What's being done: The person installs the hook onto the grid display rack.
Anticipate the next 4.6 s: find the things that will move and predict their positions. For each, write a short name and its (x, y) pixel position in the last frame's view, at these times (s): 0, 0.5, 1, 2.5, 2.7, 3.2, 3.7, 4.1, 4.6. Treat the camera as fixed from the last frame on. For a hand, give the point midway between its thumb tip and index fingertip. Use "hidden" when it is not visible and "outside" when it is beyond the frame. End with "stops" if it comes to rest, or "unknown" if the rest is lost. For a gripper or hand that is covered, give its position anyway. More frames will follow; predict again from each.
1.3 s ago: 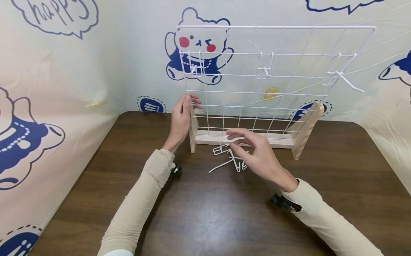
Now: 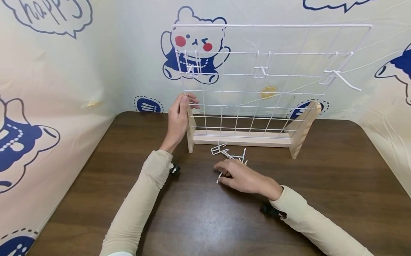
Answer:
white wire hook: (225, 165) (219, 163) (226, 166) (227, 167) (228, 164) (238, 159) (245, 155) (250, 153) (257, 146)
right hand: (211, 174) (214, 168) (218, 160) (218, 159) (222, 156) (233, 154) (242, 153) (248, 149) (258, 142)

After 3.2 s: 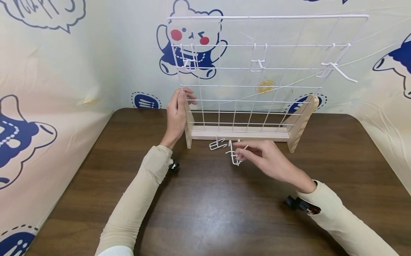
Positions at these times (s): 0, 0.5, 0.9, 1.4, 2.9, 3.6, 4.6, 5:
white wire hook: (236, 154) (243, 149) (247, 148) (255, 140) (278, 114) (289, 97) (287, 102) (287, 102)
right hand: (230, 149) (239, 148) (246, 144) (255, 137) (288, 113) (294, 99) (277, 126) (264, 136)

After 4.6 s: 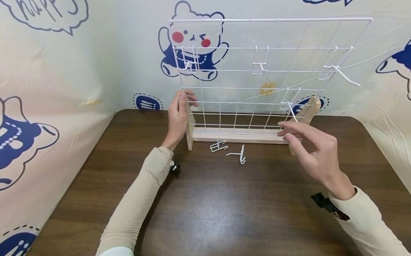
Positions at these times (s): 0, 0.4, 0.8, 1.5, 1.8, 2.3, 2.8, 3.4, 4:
white wire hook: (240, 154) (240, 154) (240, 154) (240, 154) (240, 154) (240, 154) (235, 155) (235, 156) (242, 162)
right hand: (278, 128) (265, 138) (252, 145) (233, 146) (228, 147) (223, 150) (222, 155) (234, 157) (230, 155)

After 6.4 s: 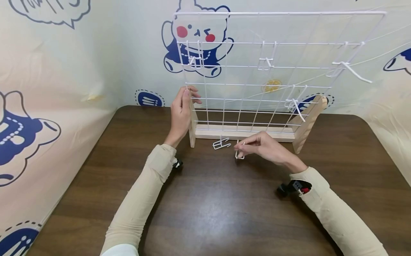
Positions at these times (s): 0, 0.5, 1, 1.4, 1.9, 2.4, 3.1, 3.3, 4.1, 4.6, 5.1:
white wire hook: (240, 151) (239, 147) (239, 142) (241, 132) (243, 123) (247, 114) (252, 100) (251, 96) (251, 89) (249, 95) (249, 95)
right hand: (232, 148) (231, 144) (230, 139) (234, 130) (239, 125) (242, 118) (244, 105) (243, 102) (242, 94) (238, 106) (236, 111)

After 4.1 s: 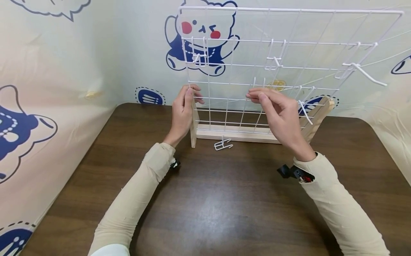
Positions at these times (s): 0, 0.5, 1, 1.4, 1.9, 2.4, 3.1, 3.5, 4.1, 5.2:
right hand: (248, 94) (243, 107) (242, 112) (231, 124) (219, 129) (212, 135) (214, 143) stops

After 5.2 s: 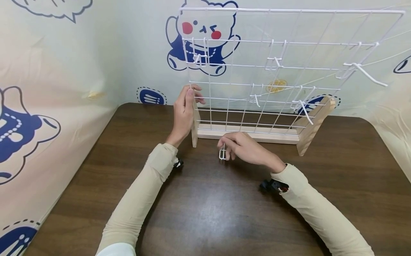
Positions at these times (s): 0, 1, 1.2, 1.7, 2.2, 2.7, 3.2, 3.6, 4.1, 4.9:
white wire hook: (223, 151) (222, 140) (224, 136) (221, 125) (223, 118) (227, 113) (222, 106) (221, 102) (219, 105) (222, 105)
right hand: (214, 144) (213, 137) (215, 131) (216, 123) (214, 118) (214, 116) (207, 111) (206, 108) (205, 113) (208, 122)

